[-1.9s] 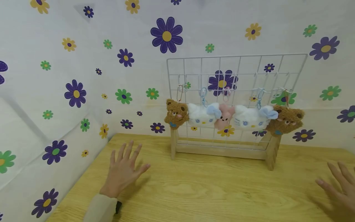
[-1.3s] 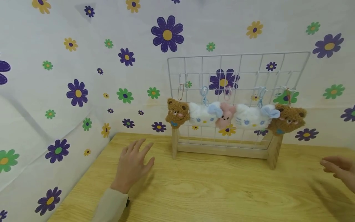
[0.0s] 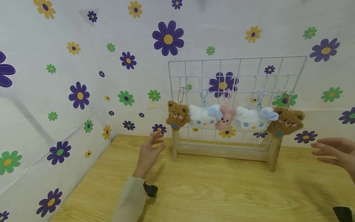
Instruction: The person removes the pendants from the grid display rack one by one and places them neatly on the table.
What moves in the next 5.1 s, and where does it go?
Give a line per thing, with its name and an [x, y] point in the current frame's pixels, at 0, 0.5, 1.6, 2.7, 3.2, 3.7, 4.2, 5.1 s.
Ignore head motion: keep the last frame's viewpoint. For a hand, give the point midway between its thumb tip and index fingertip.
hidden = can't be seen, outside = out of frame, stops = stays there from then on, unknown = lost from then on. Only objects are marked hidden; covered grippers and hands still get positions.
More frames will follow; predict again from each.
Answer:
left hand: [165, 137] [167, 134] [175, 131] [176, 128] stops
right hand: [315, 142] [316, 139] [311, 127] [274, 112] [270, 108] [289, 103] [296, 93] [285, 97]

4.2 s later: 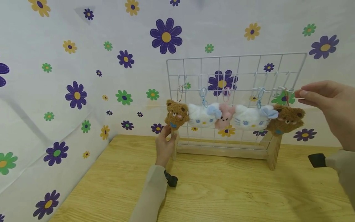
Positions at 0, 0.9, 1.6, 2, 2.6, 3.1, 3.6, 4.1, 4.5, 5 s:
brown plush bear pendant: [286, 120] [289, 124] [295, 125] [295, 128] [300, 143] [304, 160] [309, 170] [310, 178] [308, 182] [305, 189]
right hand: [296, 91] [285, 95] [301, 90] [304, 95] [308, 107] [305, 121] [303, 130] [301, 138] [297, 145] [293, 150]

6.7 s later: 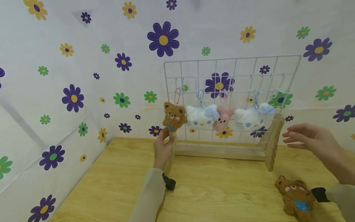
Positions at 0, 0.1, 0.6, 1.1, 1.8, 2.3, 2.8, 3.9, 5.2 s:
white Hello Kitty plush pendant: [251, 118] [251, 118] [251, 118] [251, 118] [251, 118] [251, 118] [251, 118] [246, 121] [259, 133]
right hand: [284, 131] [285, 128] [279, 117] [273, 110] [265, 106] [260, 102] [258, 100] [257, 98] [269, 106]

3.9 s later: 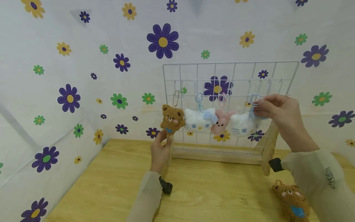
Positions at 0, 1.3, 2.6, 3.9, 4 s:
white Hello Kitty plush pendant: [245, 125] [257, 137] [264, 152] [263, 166] [263, 167]
right hand: [256, 102] [268, 110] [272, 126] [272, 140] [272, 140]

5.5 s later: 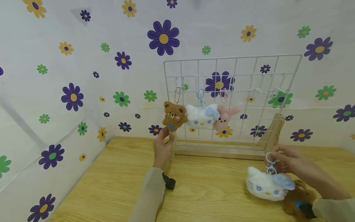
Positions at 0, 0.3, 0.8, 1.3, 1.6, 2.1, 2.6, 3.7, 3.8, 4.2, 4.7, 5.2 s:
white Hello Kitty plush pendant: [267, 185] [268, 188] [268, 193] [267, 190] [264, 187] stops
right hand: [269, 154] [269, 157] [266, 160] [264, 164] [263, 162] [267, 139] [258, 122] [240, 105] [239, 104] [234, 99] [231, 98] [228, 97]

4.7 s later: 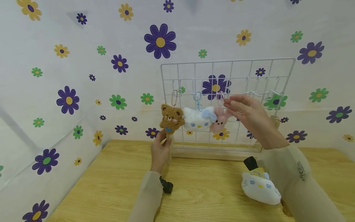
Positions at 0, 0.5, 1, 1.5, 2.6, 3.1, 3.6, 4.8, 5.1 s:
pink plush bunny pendant: [219, 120] [219, 120] [220, 126] [224, 133] [228, 146] [234, 158] [236, 165] [234, 178] [227, 178]
right hand: [227, 100] [225, 99] [223, 102] [224, 102] [232, 120] [233, 128] [234, 133] [231, 144] [229, 148]

